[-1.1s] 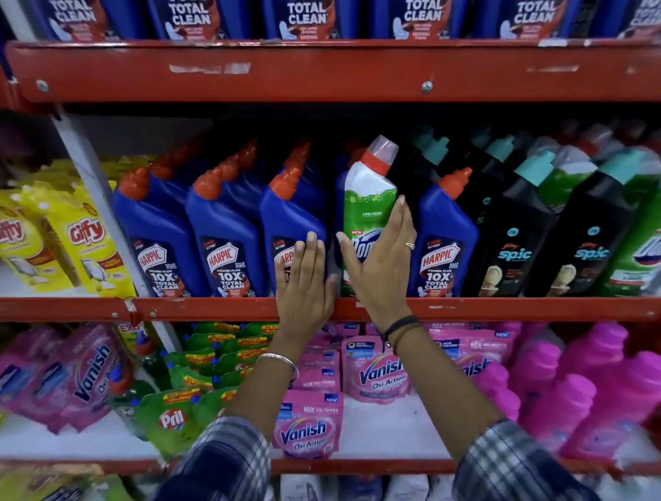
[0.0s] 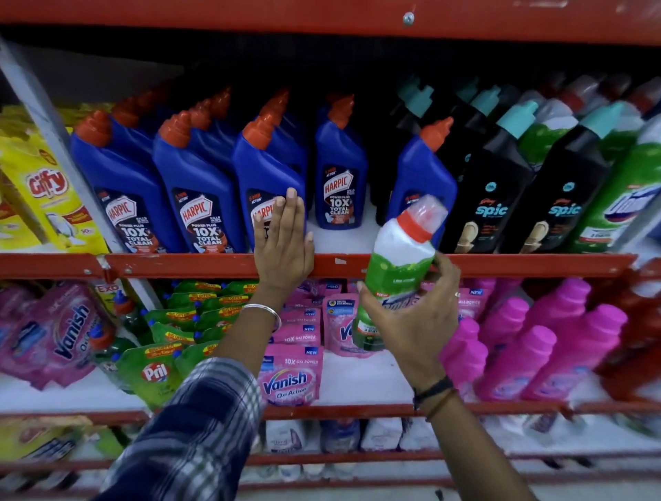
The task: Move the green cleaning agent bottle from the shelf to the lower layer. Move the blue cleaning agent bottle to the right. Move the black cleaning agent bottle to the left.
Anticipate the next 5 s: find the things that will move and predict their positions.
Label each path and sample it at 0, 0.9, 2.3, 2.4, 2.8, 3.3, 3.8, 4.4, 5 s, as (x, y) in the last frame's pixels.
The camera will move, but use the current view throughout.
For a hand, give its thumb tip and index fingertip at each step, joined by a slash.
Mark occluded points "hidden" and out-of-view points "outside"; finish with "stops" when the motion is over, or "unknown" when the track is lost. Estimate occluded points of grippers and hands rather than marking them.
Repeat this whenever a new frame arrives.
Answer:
green Domex bottle: (397, 271) (371, 348) (368, 354) stops
blue Harpic bottle: (423, 184) (423, 184) (409, 188) (400, 183) (353, 186) (342, 190) (346, 194) stops
black Spic bottle: (563, 186) (563, 186) (563, 186) (563, 186) (563, 186) (563, 186) (563, 186) (563, 186) (601, 193)
right hand: (360, 282)/(427, 252) (344, 358)/(386, 332) (373, 222)/(439, 209) (363, 217)/(430, 202) (322, 217)/(386, 200) (308, 220)/(373, 211) (480, 212)/(519, 213) (519, 206)/(595, 200) (530, 205)/(629, 207)

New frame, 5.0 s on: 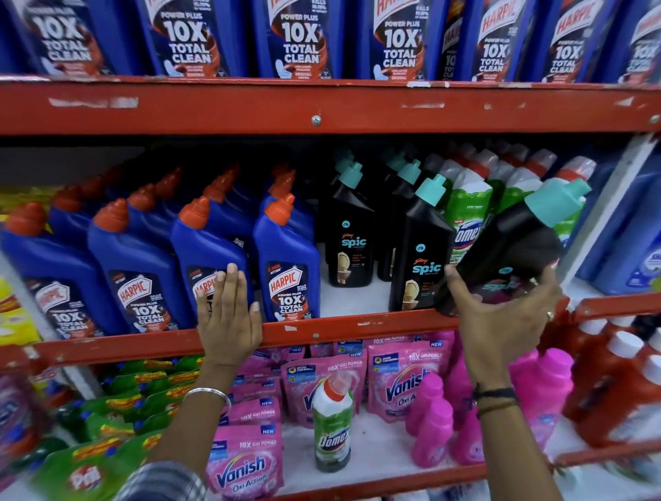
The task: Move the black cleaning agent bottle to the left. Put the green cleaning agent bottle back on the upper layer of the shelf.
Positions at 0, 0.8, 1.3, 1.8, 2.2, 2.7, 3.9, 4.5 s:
green Domex bottle: (333, 422) (333, 422) (333, 422) (333, 422) (334, 415) (355, 394) (500, 222) (490, 232)
black Spic bottle: (508, 251) (361, 246) stops
right hand: (452, 264)/(536, 261) (328, 265)/(395, 247) (325, 268)/(392, 252) (332, 377)/(371, 357) (305, 436)/(346, 410) (332, 411)/(364, 389) (472, 233)/(523, 221) (463, 243)/(509, 229)

